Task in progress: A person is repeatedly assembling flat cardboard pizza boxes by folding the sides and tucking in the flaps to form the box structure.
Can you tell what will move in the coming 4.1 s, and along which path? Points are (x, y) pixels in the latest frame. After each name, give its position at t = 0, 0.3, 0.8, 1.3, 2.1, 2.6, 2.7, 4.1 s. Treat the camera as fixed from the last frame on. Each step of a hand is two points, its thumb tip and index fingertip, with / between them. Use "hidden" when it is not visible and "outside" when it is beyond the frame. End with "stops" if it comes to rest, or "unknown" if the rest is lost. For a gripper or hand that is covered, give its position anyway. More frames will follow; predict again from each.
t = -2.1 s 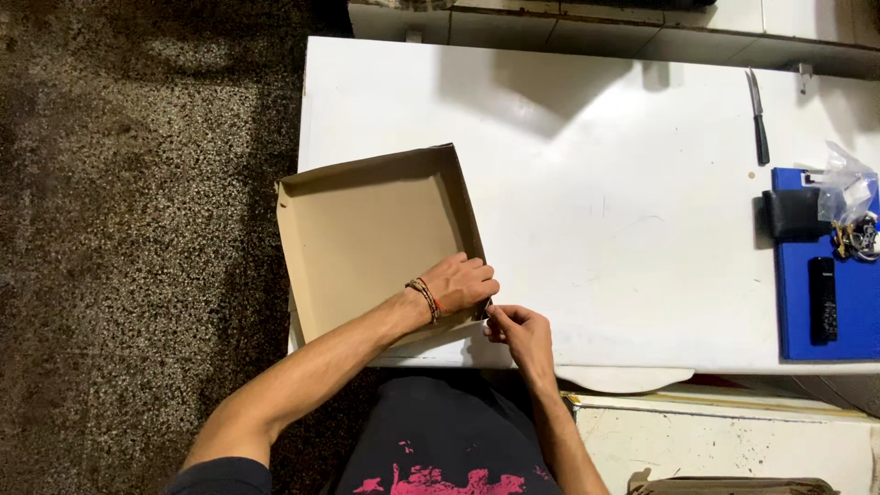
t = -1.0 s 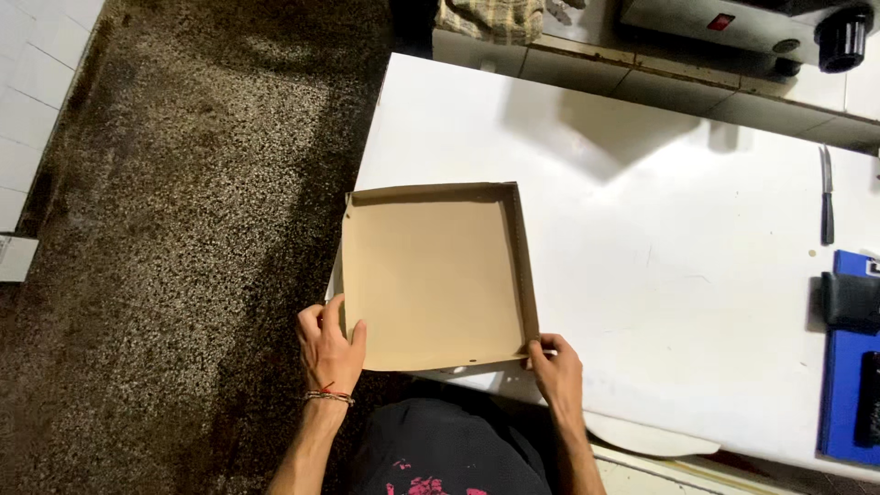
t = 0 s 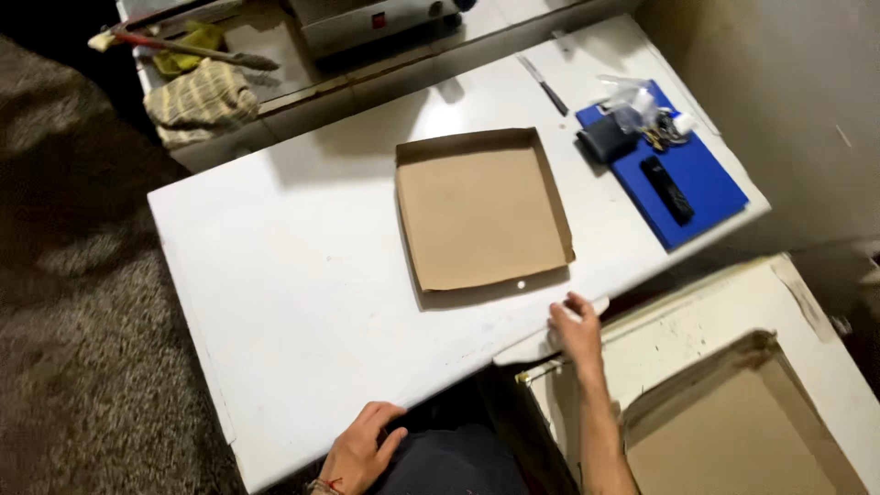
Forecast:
brown cardboard pizza box lid: (743, 447) (743, 447) (743, 447) (743, 447) (744, 493) (737, 487) outside (398, 338)
left hand: (402, 428)/(406, 416) (405, 448)/(410, 437) outside outside/(633, 468) (671, 486)/(652, 458) (673, 494)/(663, 451) outside/(663, 453) (321, 425)/(318, 398)
right hand: (554, 305)/(567, 294) (543, 397)/(547, 382) outside outside outside outside outside (470, 409)/(471, 400)

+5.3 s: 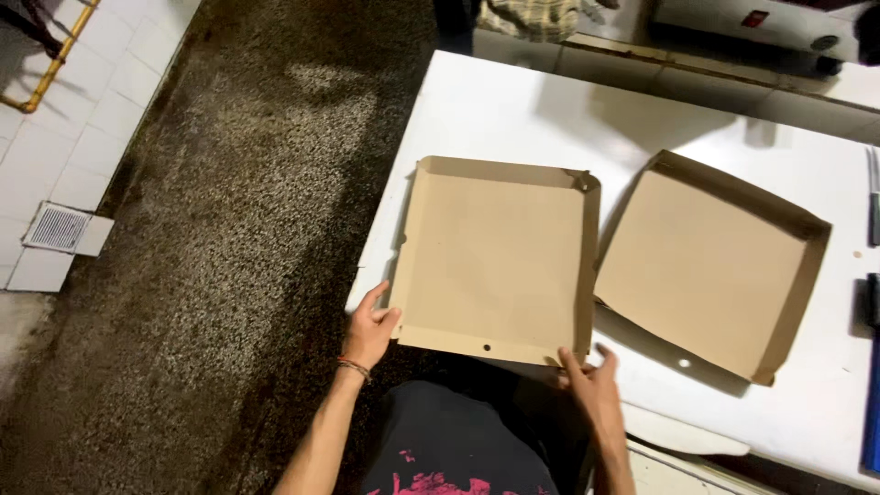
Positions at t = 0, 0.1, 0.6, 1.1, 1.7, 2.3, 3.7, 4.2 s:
brown cardboard pizza box lid: (496, 258) (492, 260) (479, 254) (464, 239) (464, 238) (461, 239) (460, 240) (467, 243)
left hand: (397, 310)/(388, 282) (389, 306)/(389, 284) (372, 295)/(391, 289) (375, 303)/(382, 293) (378, 295)/(375, 299) (383, 302)/(376, 308) (374, 309)/(372, 314) (379, 313)/(379, 314)
right hand: (566, 348)/(601, 347) (565, 351)/(603, 345) (429, 333)/(422, 323) (417, 303)/(418, 301) (414, 304)/(418, 301) (407, 309)/(411, 307) (407, 321)/(405, 323) (422, 335)/(419, 332)

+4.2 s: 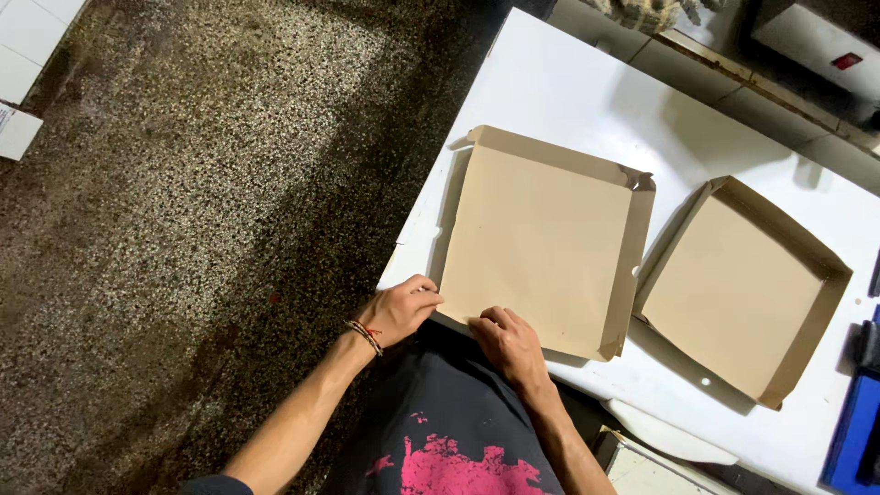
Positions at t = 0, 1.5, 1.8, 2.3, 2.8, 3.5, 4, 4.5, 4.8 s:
brown cardboard pizza box lid: (543, 242) (503, 270) (507, 270) (514, 270) (524, 271) (529, 253) stops
left hand: (437, 304)/(435, 304) (456, 194)/(472, 183) (453, 194)/(472, 184) (465, 184)/(477, 179) (468, 180)/(476, 159) (537, 171)/(545, 155) (592, 177)/(615, 166) (602, 185)/(607, 196) (606, 190)/(605, 200)
right hand: (475, 330)/(473, 327) (483, 143)/(479, 144) (489, 148)/(483, 146) (484, 146)/(480, 146) (481, 159)/(479, 150) (633, 214)/(658, 192) (646, 206)/(650, 198) (658, 211)/(656, 207) (662, 219)/(660, 208)

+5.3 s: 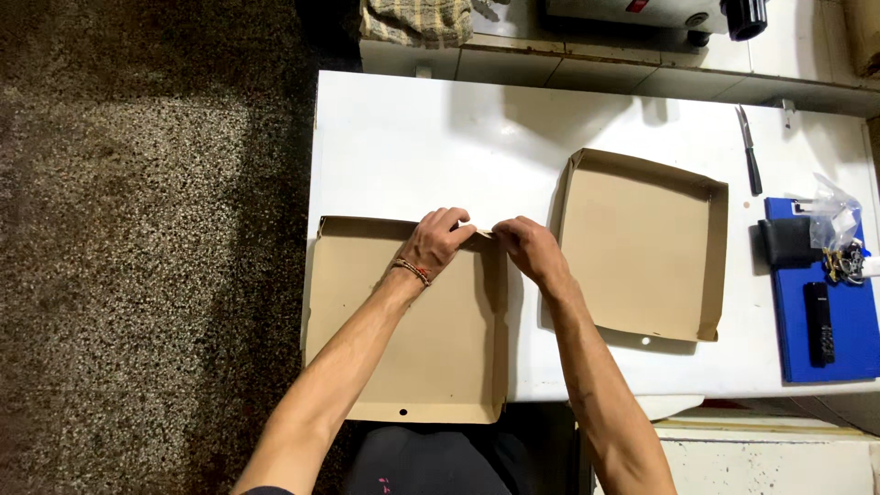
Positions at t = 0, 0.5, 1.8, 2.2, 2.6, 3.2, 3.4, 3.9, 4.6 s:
brown cardboard pizza box lid: (406, 320) (400, 314) (397, 314) (395, 316) (397, 305) (398, 307) (393, 310) (394, 307) (397, 288)
left hand: (464, 229)/(469, 233) (467, 236)/(469, 228) (497, 419)/(486, 426) (484, 432)/(490, 435) (483, 417)/(474, 427) (474, 422)/(463, 430) (475, 431)/(466, 433) (462, 432)/(457, 438) (475, 397)/(470, 402)
right hand: (499, 235)/(496, 230) (520, 282)/(512, 271) (505, 394)/(498, 390) (503, 403)/(496, 398) (493, 391)/(489, 386) (497, 391)/(492, 392) (498, 395)/(487, 384) (482, 408)/(477, 399) (483, 392)/(481, 385)

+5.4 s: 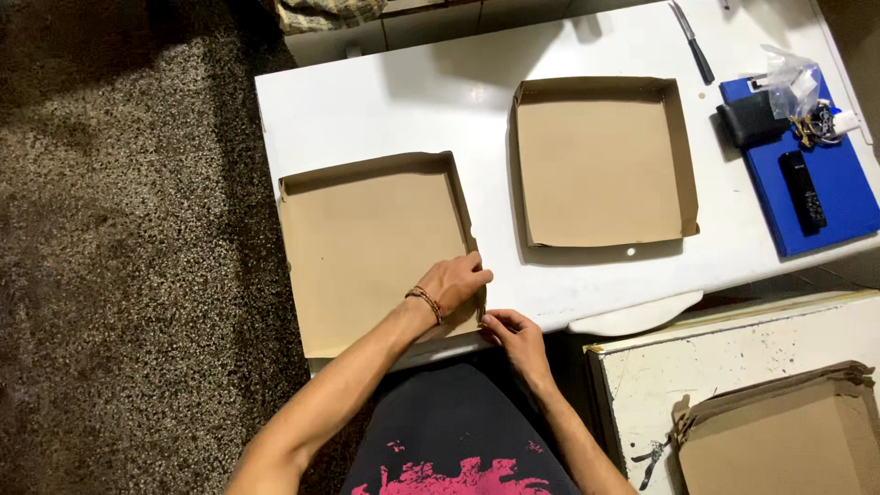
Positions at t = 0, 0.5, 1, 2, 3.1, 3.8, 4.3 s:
brown cardboard pizza box lid: (381, 253) (398, 230) (395, 253) (377, 265) (395, 265) (600, 186) (617, 146)
left hand: (469, 284)/(481, 275) (486, 286)/(489, 290) (483, 291)/(506, 277) (467, 312)/(453, 294) (302, 367)/(318, 316) (511, 206)/(498, 196) (553, 158)/(530, 162)
right hand: (479, 316)/(481, 314) (484, 315)/(488, 317) (481, 323)/(496, 328) (466, 342)/(472, 342) (490, 293)/(459, 286) (695, 222)/(687, 220) (702, 170)/(680, 190)

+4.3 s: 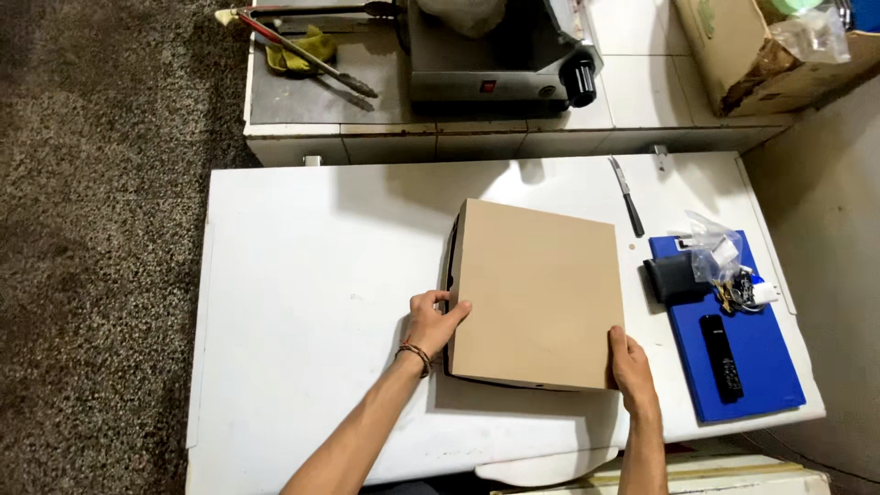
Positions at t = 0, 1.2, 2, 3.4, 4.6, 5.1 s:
brown cardboard pizza box lid: (536, 294) (505, 329) (502, 330) (488, 329) (453, 420) (412, 406)
left hand: (467, 304)/(451, 298) (422, 385)/(407, 386) (420, 385)/(417, 394) (441, 224)/(424, 229) (353, 385)/(353, 355) (312, 395)/(320, 391)
right hand: (617, 328)/(600, 341) (591, 414)/(578, 415) (582, 413)/(574, 418) (593, 264)/(579, 274) (572, 371)/(549, 353) (509, 383)/(486, 385)

